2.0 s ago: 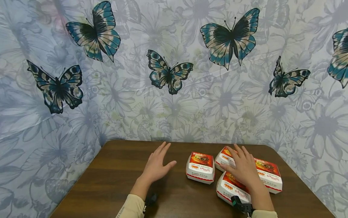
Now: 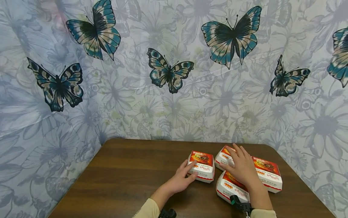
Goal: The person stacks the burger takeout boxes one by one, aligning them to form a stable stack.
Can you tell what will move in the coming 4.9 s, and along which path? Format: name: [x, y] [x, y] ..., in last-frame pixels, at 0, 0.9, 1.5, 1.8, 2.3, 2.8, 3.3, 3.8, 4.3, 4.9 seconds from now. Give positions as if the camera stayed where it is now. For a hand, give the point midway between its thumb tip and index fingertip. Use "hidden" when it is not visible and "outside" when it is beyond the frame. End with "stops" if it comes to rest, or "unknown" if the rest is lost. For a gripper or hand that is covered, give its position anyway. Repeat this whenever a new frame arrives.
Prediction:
red and white burger box: [201, 167] [197, 170] [192, 173] [192, 174] [191, 176] [189, 175] [189, 177] [189, 178] [183, 177] [180, 174]
red and white burger box: [233, 188] [233, 188] [233, 188] [233, 188] [233, 188] [234, 189] [228, 186] [222, 184] [215, 181] [211, 178]
left hand: [197, 169] [193, 175] [186, 177] [184, 178] [184, 178] [181, 180] [180, 179] [179, 178] [178, 174] [173, 173]
right hand: [223, 156] [223, 157] [227, 159] [231, 160] [238, 172] [241, 180] [234, 178] [227, 176] [220, 173] [217, 176]

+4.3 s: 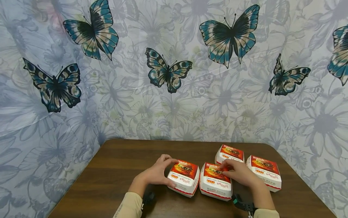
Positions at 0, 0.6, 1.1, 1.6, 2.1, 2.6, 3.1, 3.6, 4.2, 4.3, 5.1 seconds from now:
red and white burger box: [216, 180] [212, 178] [210, 178] [210, 168] [207, 162] [199, 164] [193, 166] [190, 166] stops
left hand: [178, 174] [173, 173] [173, 172] [173, 171] [177, 172] [181, 173] [182, 173] [182, 171] [181, 170] [179, 169] [180, 161]
right hand: [221, 173] [217, 175] [216, 176] [218, 167] [216, 162] [207, 163] [202, 165] [198, 165] stops

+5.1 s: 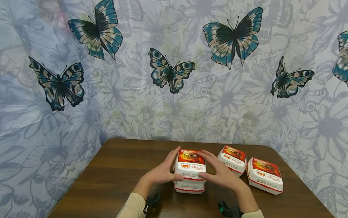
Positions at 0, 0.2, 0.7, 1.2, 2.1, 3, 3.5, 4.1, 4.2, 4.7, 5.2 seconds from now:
red and white burger box: [232, 160] [232, 160] [232, 160] [231, 161] [231, 161] [226, 164] [223, 165] [222, 165] [222, 165] [222, 160] [224, 147]
right hand: [199, 164] [199, 163] [216, 153] [230, 153] [234, 159] [232, 166] [228, 168] [227, 167] [227, 166] [228, 162] [233, 152]

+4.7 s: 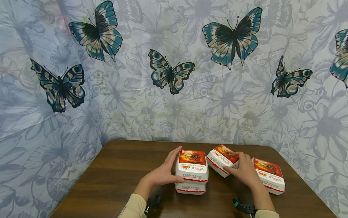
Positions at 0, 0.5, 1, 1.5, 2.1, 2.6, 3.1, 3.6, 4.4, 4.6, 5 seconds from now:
red and white burger box: [222, 160] [225, 147] [220, 142] [207, 147] [201, 152] [195, 151] stops
right hand: [229, 162] [233, 152] [231, 148] [220, 152] [214, 154] [208, 153] [206, 153] [207, 152] [229, 146] [235, 145] [249, 147]

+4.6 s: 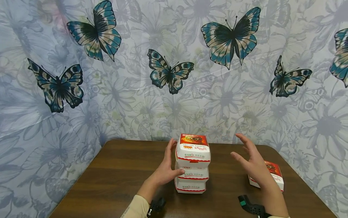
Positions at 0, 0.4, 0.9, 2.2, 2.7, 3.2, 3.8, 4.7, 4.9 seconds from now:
red and white burger box: [265, 176] [265, 176] [265, 176] [258, 172] [244, 169] [242, 169] [241, 169] [239, 165] [236, 159]
right hand: [235, 144] [248, 146] [263, 153] [258, 168] [251, 169] [250, 170] [250, 170] [245, 165] [243, 160]

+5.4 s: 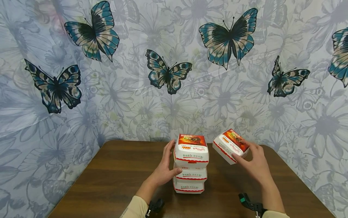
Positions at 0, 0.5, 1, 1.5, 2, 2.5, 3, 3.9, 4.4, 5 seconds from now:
red and white burger box: [231, 147] [230, 137] [223, 135] [214, 135] [211, 136] [208, 138] [207, 137] [198, 137] [195, 135] [194, 135]
right hand: [238, 148] [240, 141] [236, 139] [229, 139] [224, 139] [222, 139] [218, 140] [209, 143] stops

